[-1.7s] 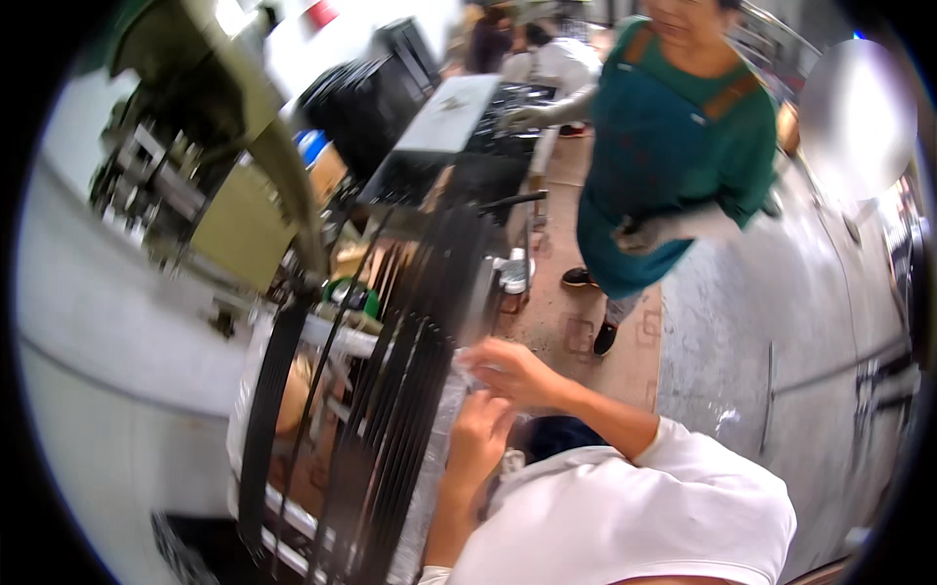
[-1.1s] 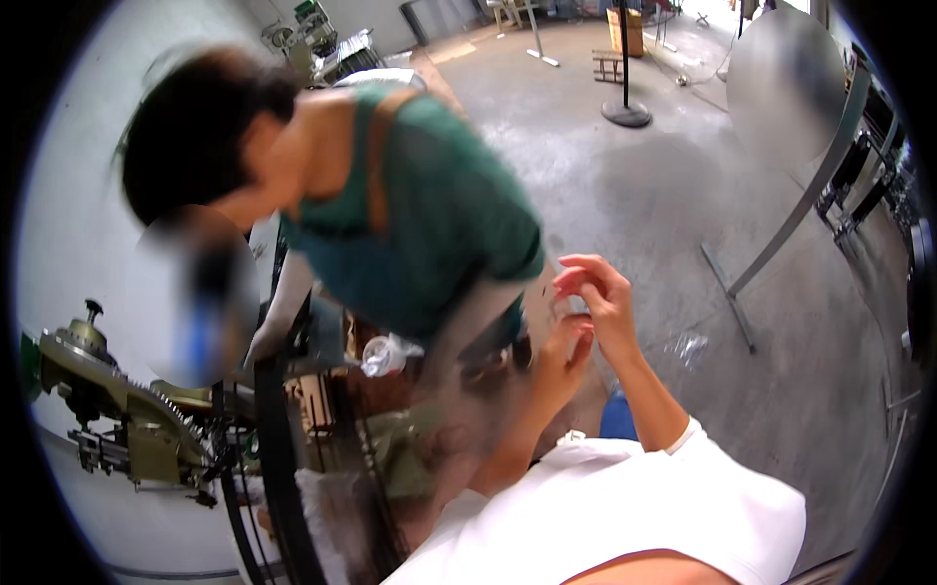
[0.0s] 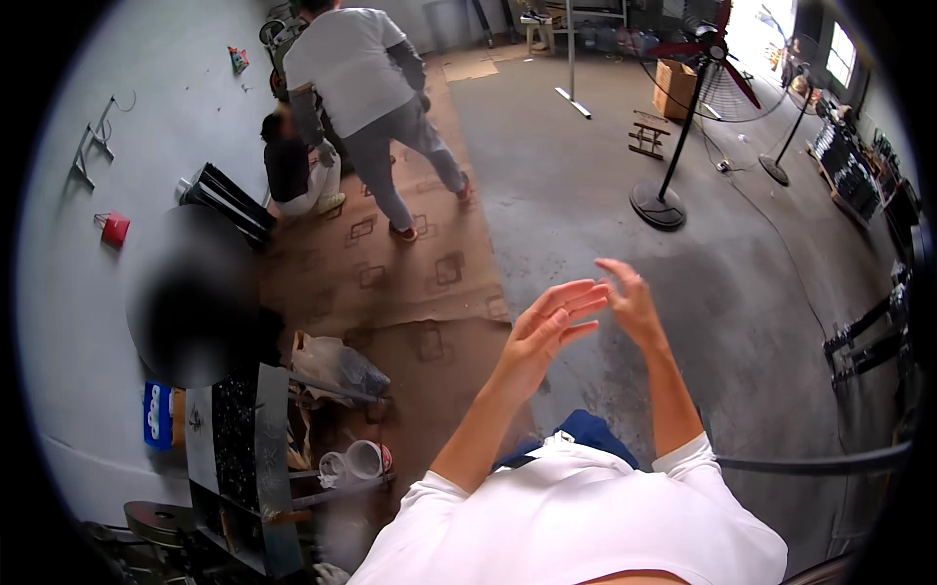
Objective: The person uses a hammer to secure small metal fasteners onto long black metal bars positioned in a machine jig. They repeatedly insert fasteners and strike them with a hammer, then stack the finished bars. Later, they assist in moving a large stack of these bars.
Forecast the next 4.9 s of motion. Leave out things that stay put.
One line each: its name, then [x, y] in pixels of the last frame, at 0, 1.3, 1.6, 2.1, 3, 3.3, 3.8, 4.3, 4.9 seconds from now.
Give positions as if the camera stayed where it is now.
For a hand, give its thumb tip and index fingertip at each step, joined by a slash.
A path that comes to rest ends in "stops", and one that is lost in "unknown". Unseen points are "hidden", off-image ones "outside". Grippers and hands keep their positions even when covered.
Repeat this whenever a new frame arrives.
left hand: [559, 308]/[576, 273] [446, 106]/[448, 105] [422, 125]/[424, 125] [408, 78]/[408, 77] [343, 94]/[344, 93] [339, 109]/[340, 109] [338, 98]/[339, 99] [349, 89]/[350, 89] [355, 82]/[357, 78]
right hand: [601, 278]/[599, 257] [536, 111]/[534, 112] [558, 190]/[557, 193] [492, 120]/[493, 121] [359, 81]/[355, 81] [355, 73]/[350, 70] [355, 78]/[351, 75] [358, 81]/[353, 79] [358, 81]/[356, 81]

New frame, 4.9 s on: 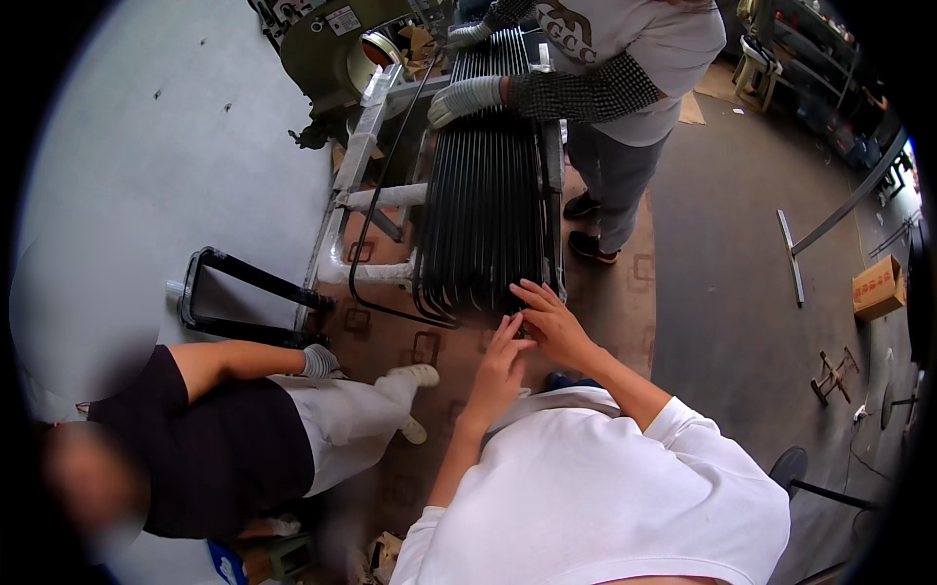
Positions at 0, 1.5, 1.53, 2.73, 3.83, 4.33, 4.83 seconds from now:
left hand: [522, 359]/[533, 345] [479, 327]/[490, 317] [479, 324]/[490, 314] [504, 308]/[525, 271] [508, 301]/[534, 283] [516, 290]/[535, 284] [613, 364]/[630, 369]
right hand: [529, 325]/[523, 322] [512, 333]/[507, 330] [512, 333]/[507, 330] [502, 327]/[499, 314] [505, 318]/[501, 310] [566, 389]/[562, 376] [636, 392]/[629, 378]

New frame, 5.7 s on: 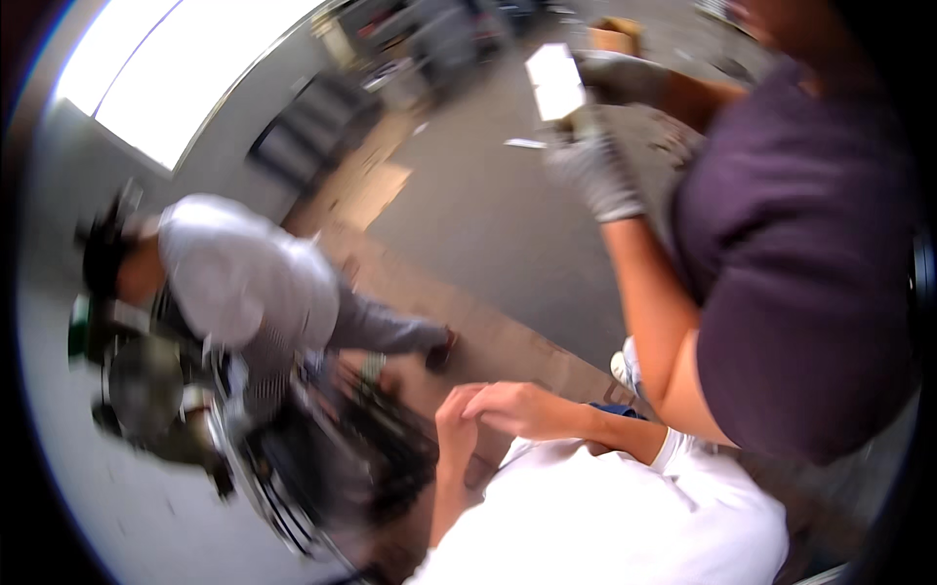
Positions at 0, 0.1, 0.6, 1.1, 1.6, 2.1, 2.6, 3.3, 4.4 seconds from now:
left hand: [477, 403]/[485, 392] [456, 414]/[466, 403] [357, 521]/[339, 505] [378, 526]/[369, 511] [383, 475]/[374, 456] [486, 354]/[494, 339] [487, 238]/[497, 226] [539, 126]/[549, 122] [584, 31]/[584, 30]
right hand: [485, 417]/[473, 413] [489, 423]/[473, 419] [424, 500]/[404, 495] [376, 500]/[342, 481] [464, 471]/[452, 456] [553, 383]/[540, 370] [546, 237]/[540, 233] [573, 109]/[570, 113] [614, 16]/[610, 23]

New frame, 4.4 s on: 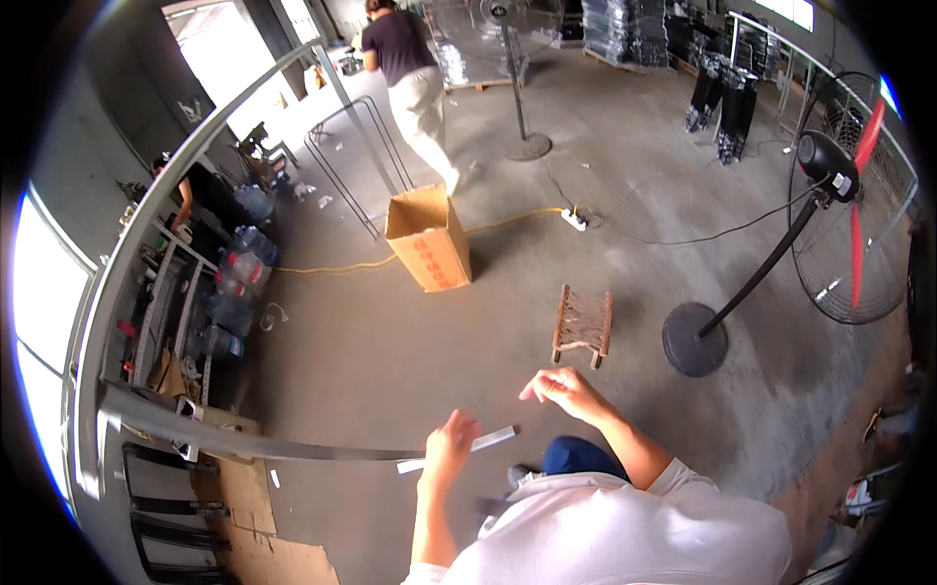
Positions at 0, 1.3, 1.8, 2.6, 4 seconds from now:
left hand: [472, 426]/[469, 424] [432, 148]/[433, 143] [446, 67]/[451, 74] [420, 44]/[418, 45] [372, 33]/[368, 33]
right hand: [534, 381]/[529, 398] [485, 100]/[481, 101] [471, 70]/[461, 77] [420, 40]/[420, 42] [394, 22]/[393, 20]

